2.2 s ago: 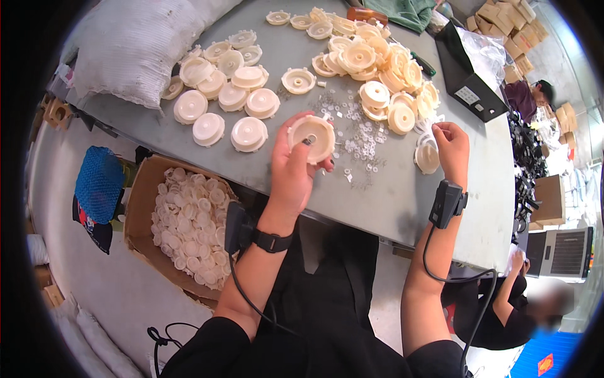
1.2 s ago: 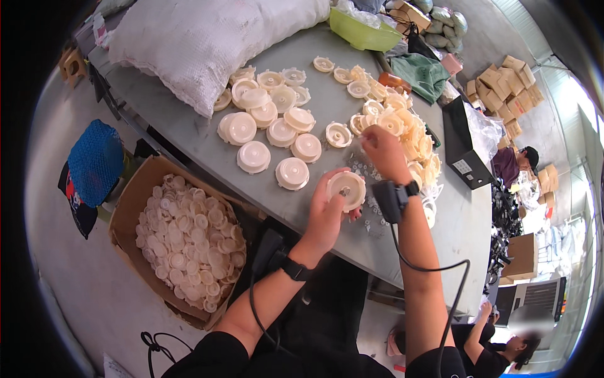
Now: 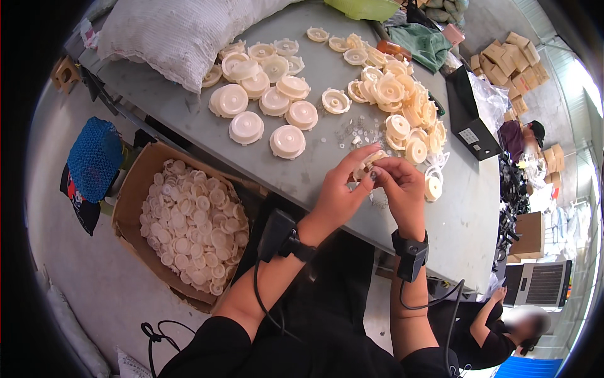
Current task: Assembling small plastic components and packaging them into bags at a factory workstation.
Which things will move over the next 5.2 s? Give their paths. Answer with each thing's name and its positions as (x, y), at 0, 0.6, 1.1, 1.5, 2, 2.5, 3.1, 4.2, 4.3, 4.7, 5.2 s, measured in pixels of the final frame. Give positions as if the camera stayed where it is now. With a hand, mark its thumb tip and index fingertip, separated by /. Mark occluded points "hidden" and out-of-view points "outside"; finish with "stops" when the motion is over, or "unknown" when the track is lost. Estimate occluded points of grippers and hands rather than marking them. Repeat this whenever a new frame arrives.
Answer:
cream plastic cap with tabs: (369, 164) (358, 153) (359, 161) (355, 156) (361, 163) (365, 166) (343, 164) (333, 191) (353, 205) (354, 244) (340, 252)
left hand: (370, 173)/(375, 147) (365, 162)/(365, 137) (371, 173)/(363, 147) (363, 165)/(359, 140) (366, 172)/(366, 151) (367, 167)/(364, 155) (348, 164)/(350, 152) (323, 180)/(332, 155) (334, 193)/(351, 170) (345, 240)/(359, 207) (337, 254)/(343, 225)
right hand: (375, 171)/(373, 165) (367, 161)/(366, 157) (371, 173)/(369, 166) (365, 168)/(364, 162) (370, 172)/(370, 167) (367, 170)/(369, 159) (416, 168)/(415, 160) (400, 178)/(402, 176) (395, 202)/(399, 196) (372, 238)/(376, 229) (360, 251)/(364, 245)

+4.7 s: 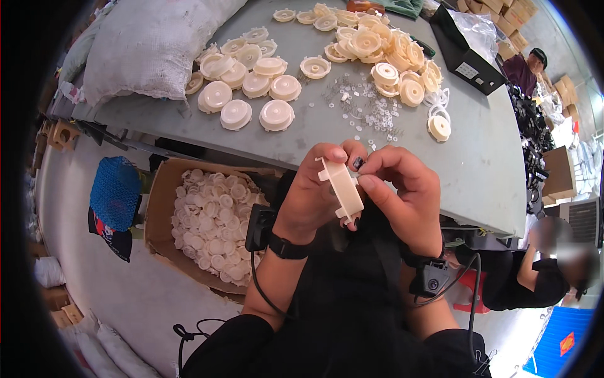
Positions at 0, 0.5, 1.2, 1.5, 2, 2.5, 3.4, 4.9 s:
cream plastic cap with tabs: (343, 189) (330, 201) (359, 241) (422, 321) (241, 104) (247, 74) (227, 75) (228, 75)
pale round plastic cap: (277, 115) (277, 115) (277, 115) (277, 115) (277, 115) (277, 114) (259, 102) (258, 102)
pale round plastic cap: (285, 88) (285, 88) (285, 88) (285, 88) (285, 88) (285, 89) (275, 78) (279, 80)
pale round plastic cap: (236, 114) (236, 114) (236, 114) (236, 114) (245, 115) (253, 117) (238, 108) (230, 106)
left hand: (333, 187)/(337, 150) (329, 204)/(322, 170) (365, 248)/(381, 222) outside/(405, 339) (249, 113)/(236, 91) (254, 79)/(239, 58) (238, 85)/(220, 67) (226, 89)/(213, 76)
right hand: (364, 181)/(366, 171) (356, 198)/(356, 190) (389, 183)/(396, 175) (408, 161)/(411, 158) (342, 122)/(343, 104) (277, 126)/(284, 85) (258, 112)/(272, 72) (309, 79)/(302, 64)

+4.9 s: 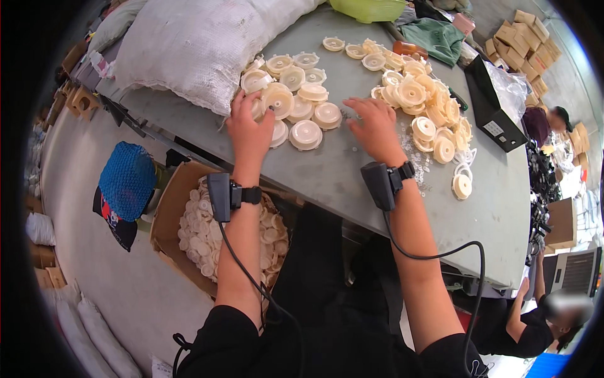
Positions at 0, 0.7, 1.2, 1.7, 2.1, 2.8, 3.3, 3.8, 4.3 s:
heap of small washers and springs: (417, 159) (417, 159) (417, 159) (420, 167) (395, 151) (396, 162) (404, 161) (405, 168) (405, 174)
right hand: (354, 120)/(350, 104) (405, 146)/(409, 123) (413, 154)/(420, 137) (375, 161)/(379, 144) (388, 139)/(397, 124) (400, 130)/(396, 125) (348, 183)/(354, 148) (378, 163)/(395, 134) (405, 154)/(409, 139)

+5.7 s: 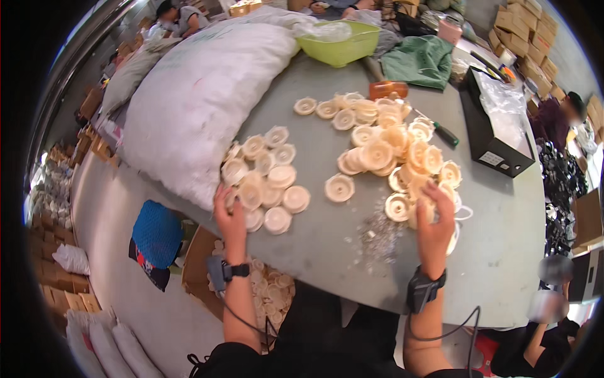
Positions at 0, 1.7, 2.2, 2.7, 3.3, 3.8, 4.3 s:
right hand: (423, 204)/(427, 192) (511, 135)/(520, 124) (501, 123)/(507, 108) (426, 187)/(419, 167) (349, 261)/(341, 230) (346, 226)/(344, 199) (348, 246)/(346, 222)

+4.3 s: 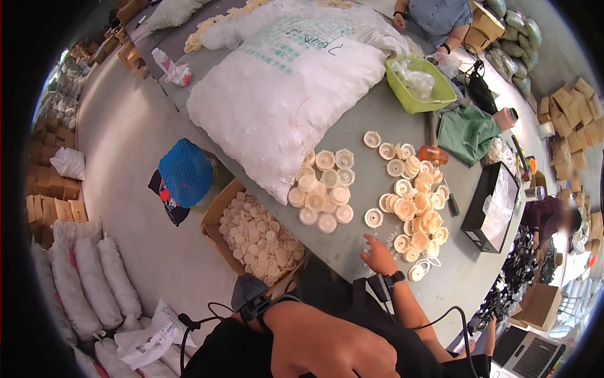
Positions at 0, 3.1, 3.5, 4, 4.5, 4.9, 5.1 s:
right hand: (362, 254)/(366, 237) (402, 304)/(402, 298) (399, 299)/(399, 295) (391, 295)/(392, 289) (385, 292)/(387, 287) (387, 299)/(388, 297) (390, 302)/(390, 301)

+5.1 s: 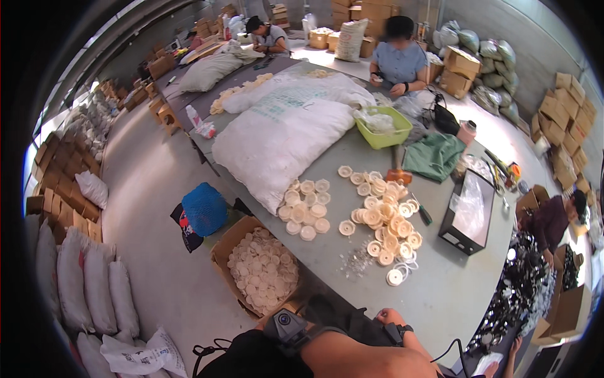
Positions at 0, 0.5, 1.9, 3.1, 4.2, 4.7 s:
left hand: outside outside (217, 365)/(222, 368) outside (130, 239)/(130, 241) (139, 196)/(138, 198)
right hand: (378, 318)/(379, 317) (380, 323)/(383, 323) (385, 323)/(390, 320) (296, 364)/(300, 363) (207, 267)/(211, 268) (190, 177)/(195, 173)

